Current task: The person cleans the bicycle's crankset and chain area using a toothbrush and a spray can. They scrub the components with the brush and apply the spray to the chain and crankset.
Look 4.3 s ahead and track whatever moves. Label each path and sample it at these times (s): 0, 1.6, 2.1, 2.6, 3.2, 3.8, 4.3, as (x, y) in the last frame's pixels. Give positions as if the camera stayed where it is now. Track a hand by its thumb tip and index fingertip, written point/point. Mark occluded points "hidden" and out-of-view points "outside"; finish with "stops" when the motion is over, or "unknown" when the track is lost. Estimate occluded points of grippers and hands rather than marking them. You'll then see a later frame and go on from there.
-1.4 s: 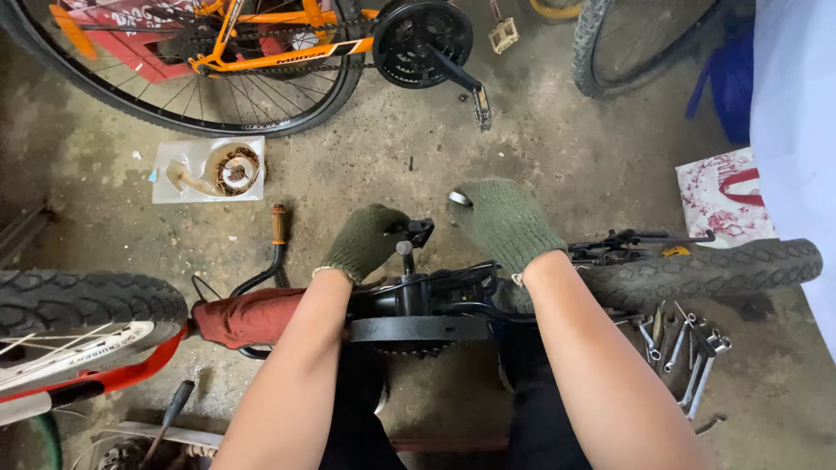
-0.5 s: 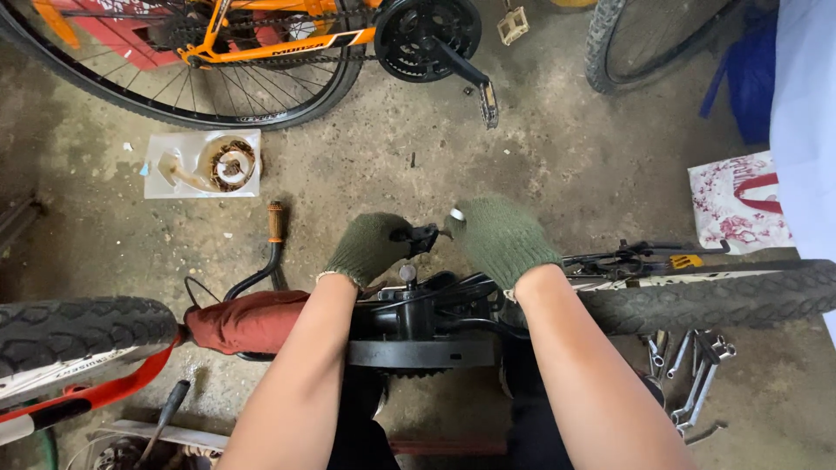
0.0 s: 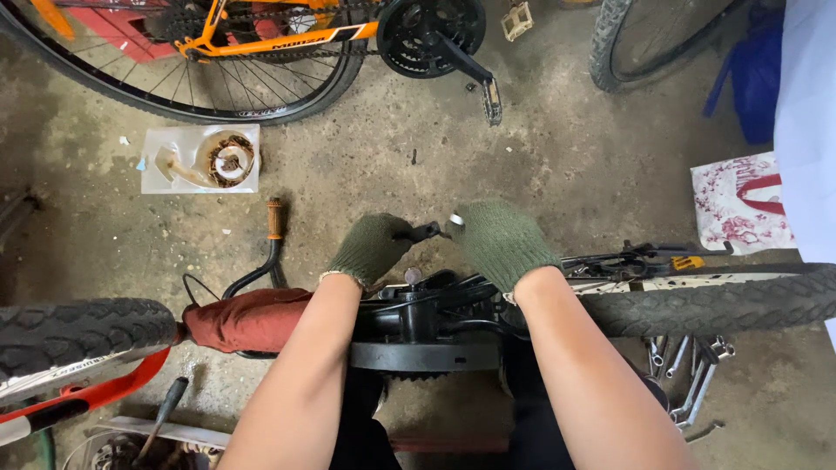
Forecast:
silver open-end wrench: (456, 221) (502, 168) (556, 263) (504, 287) (458, 314) (466, 302) (474, 299)
black bicycle pedal: (421, 232) (449, 272) hidden hidden hidden hidden hidden
black crankset with bent arms: (417, 320) (417, 320) (417, 320) (417, 320) (399, 329) (401, 308) (402, 305)
left hand: (406, 244)/(412, 238) (346, 229)/(358, 213) (358, 344)/(319, 305) (399, 311)/(377, 298) (379, 323)/(378, 313) (408, 328)/(420, 317) (448, 333)/(446, 324)
right hand: (440, 231)/(462, 221) (563, 182)/(555, 170) (534, 349)/(518, 326) (481, 325)/(477, 310) (439, 326)/(457, 334) (442, 316)/(456, 315) (442, 314)/(459, 319)

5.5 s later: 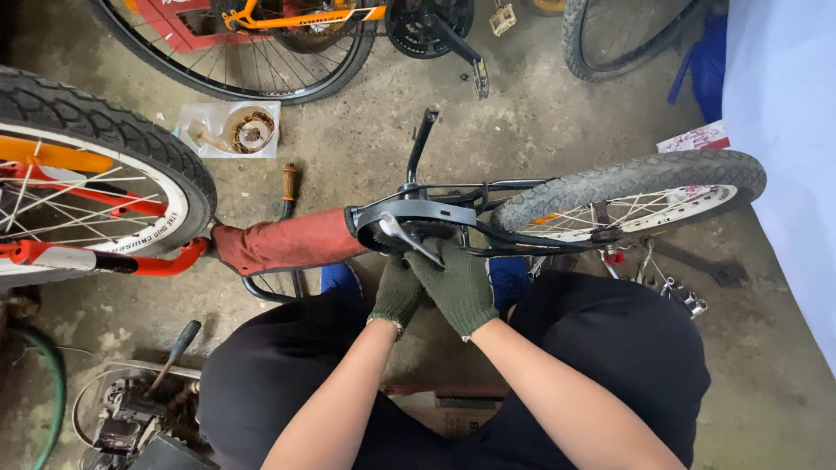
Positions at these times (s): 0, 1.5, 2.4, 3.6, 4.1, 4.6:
silver open-end wrench: (415, 243) (418, 242) (443, 247) (446, 284) (445, 293) (446, 300)
left hand: (434, 253)/(423, 248) (403, 236)/(402, 246) (421, 235)/(402, 242) (418, 241)/(405, 251) (414, 256)/(401, 254) (412, 272)/(407, 253)
right hand: (420, 267)/(419, 252) (431, 248)/(436, 248) (442, 264)/(444, 257) (456, 279)/(454, 273) (464, 274)/(464, 276) (475, 297)/(470, 302)

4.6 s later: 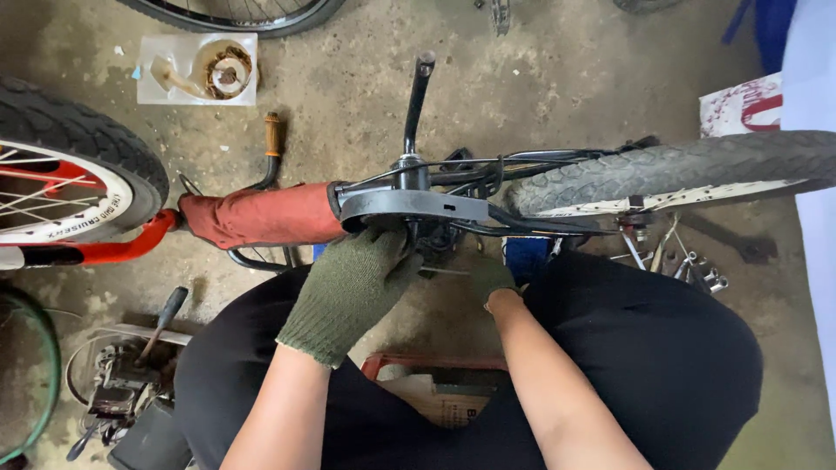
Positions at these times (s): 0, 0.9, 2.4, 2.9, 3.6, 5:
silver open-end wrench: (451, 272) (474, 322) hidden hidden hidden hidden
black crankset with bent arms: (410, 196) (428, 211) stops
WD-40 spray can with red straw: hidden hidden hidden (792, 349) (792, 349) (774, 333)
left hand: (410, 267)/(405, 242) (517, 268)/(517, 235) (738, 353)/(761, 264) (736, 368)/(771, 271) (709, 335)/(721, 279) (703, 343)/(714, 316)
right hand: (481, 269)/(475, 274) (493, 273)/(478, 237) (623, 275)/(632, 274) (612, 280)/(621, 278) (583, 263)/(599, 272) (640, 301)/(650, 305)

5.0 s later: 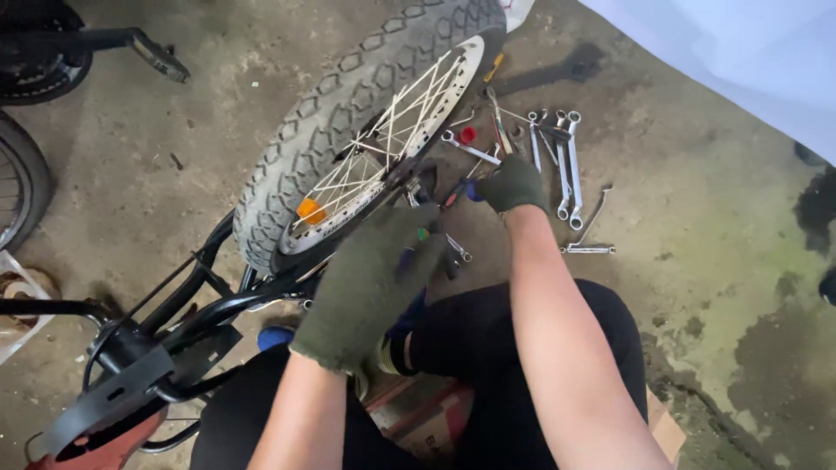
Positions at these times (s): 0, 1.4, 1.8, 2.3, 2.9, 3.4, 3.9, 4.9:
WD-40 spray can with red straw: (481, 191) outside outside (337, 333) (443, 344) hidden hidden (581, 105)
worn bent toothbrush: (499, 124) (499, 124) (499, 124) (499, 124) (499, 124) (499, 124) (499, 124) (517, 136)
large white sheet: (745, 55) (745, 55) (745, 55) (720, 170) (766, 191) outside outside hidden
left hand: (432, 251)/(433, 215) (297, 398)/(218, 332) (402, 367)/(345, 291) (405, 292)/(313, 220) (451, 280)/(411, 209) (497, 241)/(468, 166) (520, 206)/(501, 150) (523, 207)/(505, 163)
right hand: (487, 186)/(501, 181) (425, 223)/(416, 192) (535, 162)/(530, 141) (600, 139)/(617, 124) (549, 135)/(553, 118) (559, 125)/(573, 98) (590, 125)/(610, 104) (516, 156)/(523, 155)

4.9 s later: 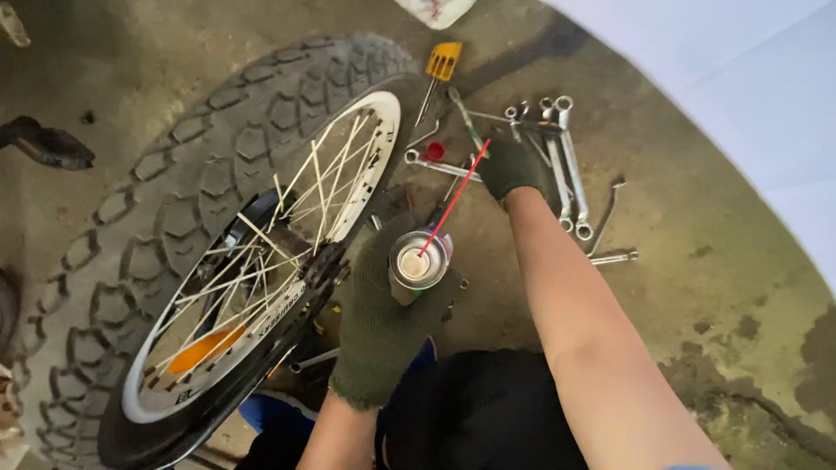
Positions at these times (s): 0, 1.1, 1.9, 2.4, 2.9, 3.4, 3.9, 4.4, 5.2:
WD-40 spray can with red straw: (421, 260) outside outside outside outside outside outside outside hidden
worn bent toothbrush: (472, 128) (384, 284) outside outside hidden hidden hidden hidden hidden
left hand: (453, 281)/(414, 233) outside outside outside outside outside outside outside unknown
right hand: (473, 153)/(483, 148) (408, 308)/(419, 306) outside outside unknown

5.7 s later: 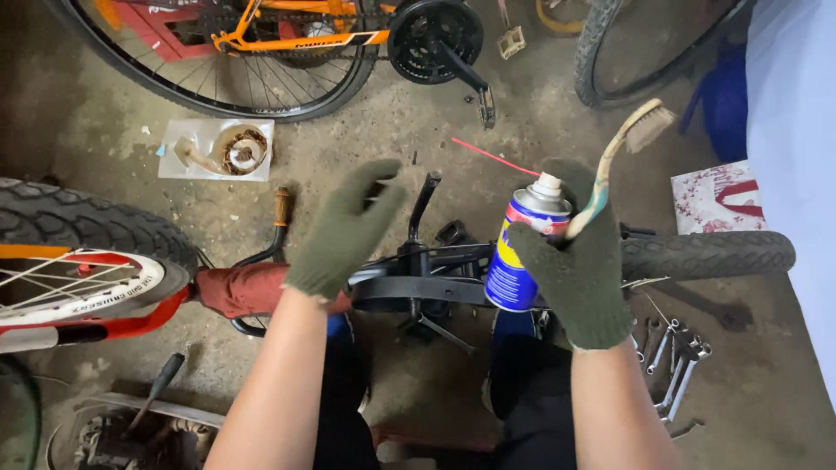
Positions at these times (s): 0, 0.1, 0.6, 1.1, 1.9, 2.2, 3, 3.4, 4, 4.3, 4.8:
WD-40 spray can with red straw: (528, 248) (529, 249) (516, 280) (518, 269) (516, 264) stops
worn bent toothbrush: (607, 163) (605, 163) (552, 239) (553, 233) (550, 229) (546, 230) (541, 233) (541, 234) (542, 235) (539, 237) (520, 240)
left hand: (401, 188)/(396, 165) (417, 197)/(415, 169) (422, 209)/(430, 187) (421, 206)/(427, 189) (411, 203)/(414, 179) (398, 200)/(399, 178) (382, 193)/(381, 177) (383, 194)/(381, 177) (384, 195)/(381, 178) (379, 191)/(376, 176) (378, 189)/(372, 177)
right hand: (518, 239)/(540, 175) (513, 240)/(537, 180) (490, 281)/(516, 226) (493, 265)/(532, 209) (491, 256)/(532, 205) (493, 257)/(524, 206) (490, 256)/(522, 208) (491, 258)/(526, 209) (489, 256)/(526, 206) (491, 263)/(521, 211) (484, 265)/(509, 213)

